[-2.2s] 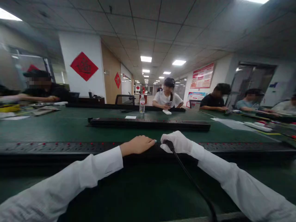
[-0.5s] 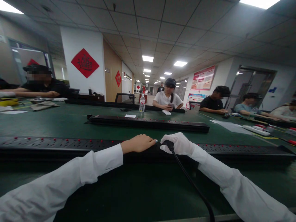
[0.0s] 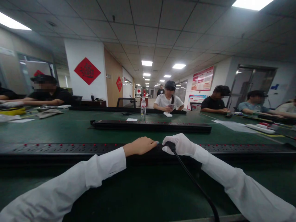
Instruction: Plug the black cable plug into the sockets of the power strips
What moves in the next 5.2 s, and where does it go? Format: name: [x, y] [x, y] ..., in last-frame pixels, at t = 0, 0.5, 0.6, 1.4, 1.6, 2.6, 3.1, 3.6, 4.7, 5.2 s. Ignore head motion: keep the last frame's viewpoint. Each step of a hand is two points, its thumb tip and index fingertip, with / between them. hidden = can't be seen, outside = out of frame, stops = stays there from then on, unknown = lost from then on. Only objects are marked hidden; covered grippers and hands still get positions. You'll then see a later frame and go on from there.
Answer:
black cable plug: [171, 146] [171, 146] [170, 146] [171, 145] [171, 146] [171, 145] [170, 145] [172, 145] [191, 126] [171, 142]
right hand: [165, 148]/[165, 144] [165, 148]/[166, 143] [165, 148]/[166, 143] [165, 147]/[166, 144] [165, 147]/[166, 144] [165, 147]/[166, 143] [165, 149]/[166, 143] [166, 147]/[168, 144] [182, 122]/[180, 123] [165, 140]/[167, 141]

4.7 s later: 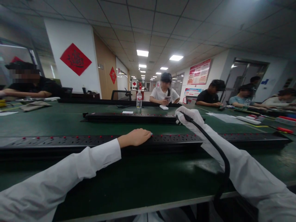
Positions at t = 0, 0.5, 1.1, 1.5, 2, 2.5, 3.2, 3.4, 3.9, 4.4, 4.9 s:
black cable plug: [186, 117] [167, 134] [173, 124] [168, 136] stops
right hand: [178, 113]/[176, 115] [161, 132]/[163, 133] [165, 123]/[167, 124] [161, 136]/[164, 136] [161, 137]/[164, 135] [161, 138]/[164, 134] [162, 139]/[161, 135] [162, 139]/[158, 133] [162, 138]/[161, 136] [162, 139]/[162, 135] [160, 140]/[161, 136]

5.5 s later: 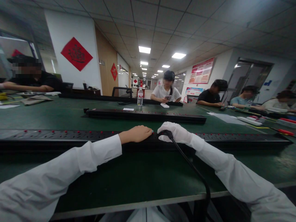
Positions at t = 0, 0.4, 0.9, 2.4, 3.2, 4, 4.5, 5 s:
black cable plug: [168, 134] [168, 134] [168, 134] [168, 134] [169, 133] [168, 126] [162, 133] [164, 130]
right hand: [161, 138]/[159, 133] [161, 138]/[160, 134] [162, 137]/[161, 134] [162, 138]/[160, 133] [162, 137]/[163, 133] [161, 126]/[163, 125] [155, 131]/[160, 130] [156, 129]/[162, 127]

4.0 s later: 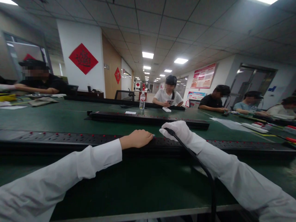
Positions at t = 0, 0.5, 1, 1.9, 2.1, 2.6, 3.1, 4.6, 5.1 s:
black cable plug: [170, 131] [163, 138] [165, 135] [163, 139] [163, 139] [164, 137] [165, 138] [166, 137] [168, 138]
right hand: [162, 131]/[164, 130] [157, 136]/[162, 135] [158, 134]/[163, 132] [156, 139]/[162, 136] [156, 140]/[161, 136] [157, 137]/[163, 135] [158, 138]/[164, 135] [159, 135]/[161, 137] [162, 136]/[166, 137]

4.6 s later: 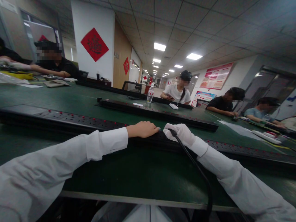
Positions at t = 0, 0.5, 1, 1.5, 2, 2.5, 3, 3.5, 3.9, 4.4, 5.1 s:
black cable plug: [173, 132] [175, 133] [186, 134] [182, 136] stops
long black power strip with red lights: [154, 136] [154, 136] [163, 139] stops
left hand: [160, 129]/[155, 131] [161, 129]/[155, 130] [166, 133]/[160, 132] [162, 130]/[156, 131] stops
right hand: [166, 129]/[167, 132] [169, 131]/[172, 132] [179, 133]/[181, 135] [175, 134]/[178, 135] [175, 137]/[177, 134] [176, 136]/[178, 133] [175, 136]/[176, 133] [176, 136]/[172, 132] stops

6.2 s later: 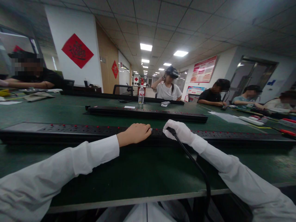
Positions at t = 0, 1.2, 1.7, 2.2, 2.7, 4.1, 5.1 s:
black cable plug: [172, 131] [172, 131] [172, 131] [172, 131] [172, 131] [163, 129] [167, 119]
right hand: [167, 131]/[165, 131] [167, 131]/[166, 130] [167, 131]/[166, 130] [166, 131]/[166, 130] [166, 131]/[168, 128] [156, 126]/[159, 127] [158, 119]/[163, 120]

